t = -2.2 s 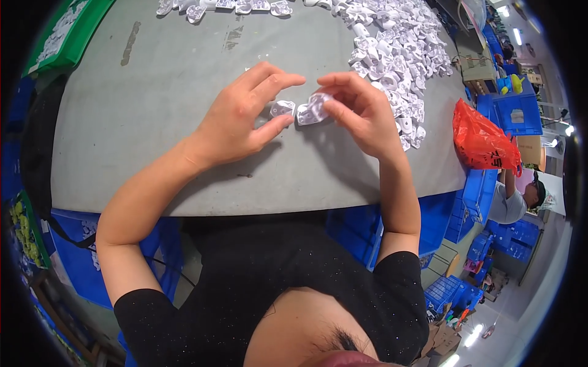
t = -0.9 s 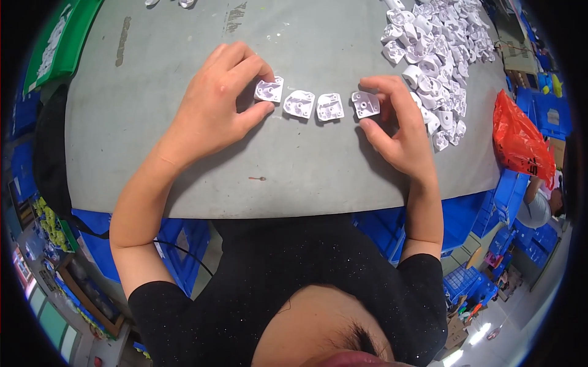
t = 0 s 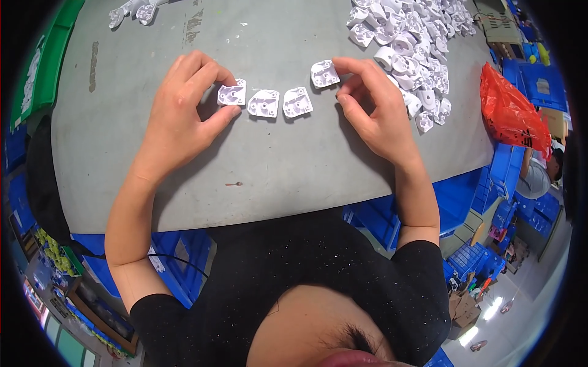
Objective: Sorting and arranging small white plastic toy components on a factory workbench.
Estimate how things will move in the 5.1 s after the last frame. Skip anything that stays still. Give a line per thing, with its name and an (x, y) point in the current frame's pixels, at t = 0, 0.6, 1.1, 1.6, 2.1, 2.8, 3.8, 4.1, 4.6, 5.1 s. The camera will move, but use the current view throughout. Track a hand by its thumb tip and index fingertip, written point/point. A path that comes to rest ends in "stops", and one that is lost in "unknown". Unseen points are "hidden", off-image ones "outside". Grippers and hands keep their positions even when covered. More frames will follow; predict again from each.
white plastic toy part: (231, 93) (233, 91) (235, 88) (307, 208) hidden hidden hidden hidden hidden hidden
white plastic toy part: (264, 104) (264, 104) (264, 104) (264, 104) (264, 104) (102, 188) hidden hidden hidden hidden
white plastic toy part: (297, 103) (297, 103) (297, 103) (297, 103) (297, 103) (108, 174) hidden hidden hidden hidden
white plastic toy part: (324, 74) (326, 73) (336, 76) (323, 197) hidden hidden hidden hidden hidden hidden
left hand: (228, 107)/(223, 87) (229, 103)/(225, 85) (234, 101)/(227, 83) (314, 211)/(312, 192) (273, 118)/(248, 43) (111, 161)/(103, 159) (50, 201)/(42, 193) (363, 39)/outside (346, 38)/(350, 16) (264, 22)/outside
right hand: (344, 97)/(333, 64) (333, 100)/(331, 58) (328, 89)/(328, 65) (318, 198)/(279, 191) (459, 204)/(454, 205) (395, 123)/(407, 102) (365, 23)/outside (376, 38)/(383, 21) (360, 35)/(364, 23) (343, 31)/(345, 17)

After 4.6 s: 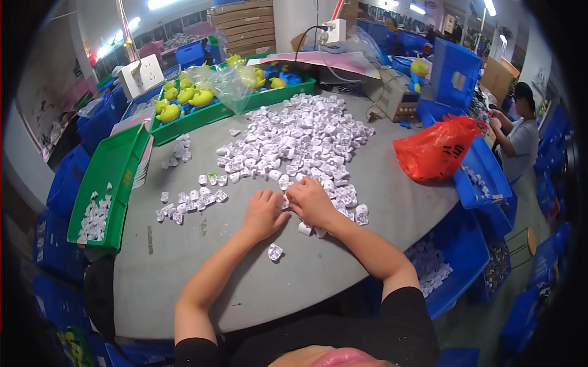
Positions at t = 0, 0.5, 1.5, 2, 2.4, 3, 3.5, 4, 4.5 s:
white plastic toy part: (275, 252) (275, 252) (247, 258) (243, 264) (242, 268) stops
white plastic toy part: hidden hidden (255, 236) (254, 235) (259, 260) stops
white plastic toy part: hidden (235, 212) (228, 226) stops
left hand: (286, 212)/(282, 198) (238, 221)/(232, 206) (254, 269)/(246, 252) (251, 275)/(244, 259) (243, 281)/(243, 264) (248, 280)/(236, 268) (247, 280)/(233, 270) (248, 278)/(233, 268) (226, 234)/(222, 221)
right hand: (292, 206)/(290, 198) (286, 208)/(283, 198) (273, 239)/(268, 235) (263, 243)/(255, 226) (277, 258)/(255, 252) (278, 258)/(255, 250) (292, 226)/(267, 219) (291, 233)/(268, 223) (279, 236)/(268, 224)

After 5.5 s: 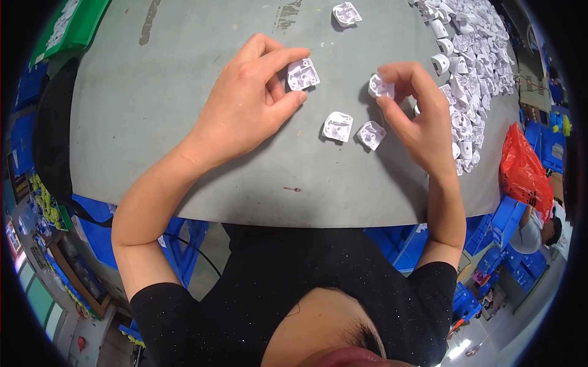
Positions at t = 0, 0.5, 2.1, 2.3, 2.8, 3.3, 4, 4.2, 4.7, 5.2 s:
white plastic toy part: (371, 135) (371, 135) (378, 147) (396, 165) (475, 205) hidden hidden hidden hidden hidden
white plastic toy part: (380, 87) (376, 91) (431, 118) (431, 118) (431, 118) (431, 118) (431, 118) (431, 118) (423, 112) (396, 119)
white plastic toy part: (302, 74) (300, 75) (360, 131) (405, 130) (476, 184) hidden hidden hidden hidden hidden
white plastic toy part: (346, 14) (346, 14) (346, 14) (346, 14) (346, 14) (346, 14) (352, 20) (358, 48) (377, 113) (377, 113)
white plastic toy part: hidden hidden hidden hidden hidden (310, 26) (302, 57) (310, 83) (317, 110) (318, 120)
white plastic toy part: hidden hidden hidden hidden hidden hidden hidden (278, 69) (276, 95) (281, 122)
left hand: (296, 95)/(305, 62) (289, 91)/(301, 66) (340, 130)/(360, 108) (378, 131)/(411, 105) outside (309, 40)/(308, 12) (299, 60)/(292, 48) (300, 74)/(292, 69) (305, 100)/(294, 97) (305, 121)/(282, 122)
right hand: (384, 100)/(385, 82) (378, 107)/(376, 69) (345, 158)/(341, 102) (398, 154)/(352, 99) (487, 197)/(477, 189) (429, 218)/(428, 218) (345, 36)/(349, 13) (341, 54)/(349, 37) (417, 121)/(429, 99) (395, 129)/(397, 108)

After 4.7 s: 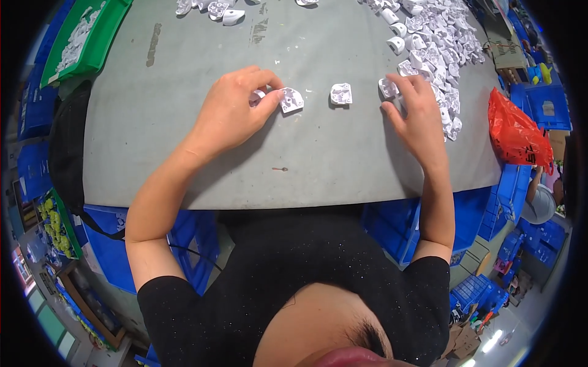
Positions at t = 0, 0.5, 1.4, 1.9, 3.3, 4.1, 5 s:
white plastic toy part: (388, 88) (365, 99) stops
white plastic toy part: (291, 101) (293, 108) (293, 106) (293, 106) (293, 106) (293, 106) (304, 197)
white plastic toy part: (258, 95) (264, 117) (222, 94) (233, 96) (222, 96) (232, 92) (285, 178)
left hand: (281, 96)/(273, 96) (284, 112)/(265, 117) (227, 100)/(242, 80) (234, 107)/(242, 86) (225, 109)/(230, 85) (238, 106)/(241, 77) (300, 208)/(296, 191)
right hand: (387, 101)/(391, 77) (368, 110)/(363, 90) (278, 151)/(259, 128) (280, 118)/(265, 112) (454, 82)/(459, 64) (309, 134)/(311, 79) (301, 162)/(271, 181)

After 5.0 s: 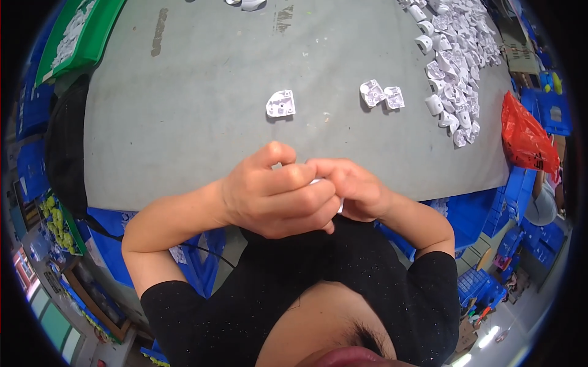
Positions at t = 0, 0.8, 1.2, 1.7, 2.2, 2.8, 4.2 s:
white plastic toy part: (371, 93) (393, 90) hidden hidden hidden hidden hidden
left hand: (331, 213)/(329, 197) (382, 127)/(401, 92) (319, 119)/(314, 111) (120, 242)/(122, 240) (117, 232)/(117, 232) (221, 19)/(223, 3) (338, 34)/(329, 6)
right hand: (336, 166)/(300, 185) (461, 212)/(458, 215) (469, 140)/(483, 127) (416, 73)/(433, 45) (421, 51)/(426, 36) (395, 51)/(401, 41) (348, 100)/(358, 83)

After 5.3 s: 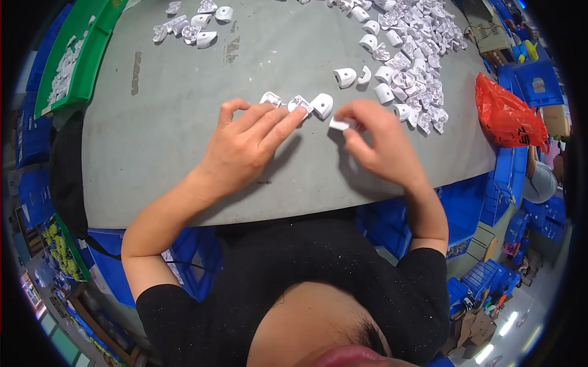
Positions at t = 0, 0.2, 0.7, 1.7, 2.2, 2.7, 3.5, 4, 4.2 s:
white plastic toy part: (322, 106) (322, 106) (323, 104) (320, 106) (319, 107) (320, 104) (332, 126) (346, 94) (335, 105)
left hand: (273, 135)/(301, 109) (269, 137)/(294, 105) (268, 137)/(277, 104) (262, 129)/(271, 104) (262, 135)/(273, 107) (263, 139)/(269, 80) (268, 141)/(258, 114) (268, 132)/(265, 106) (264, 131)/(265, 107)
right hand: (351, 123)/(344, 113) (356, 118)/(351, 113) (328, 113)/(325, 94) (329, 114)/(324, 92) (334, 103)/(316, 81) (339, 106)/(319, 85) (337, 139)/(327, 114) (351, 111)/(338, 87) (349, 117)/(327, 96)

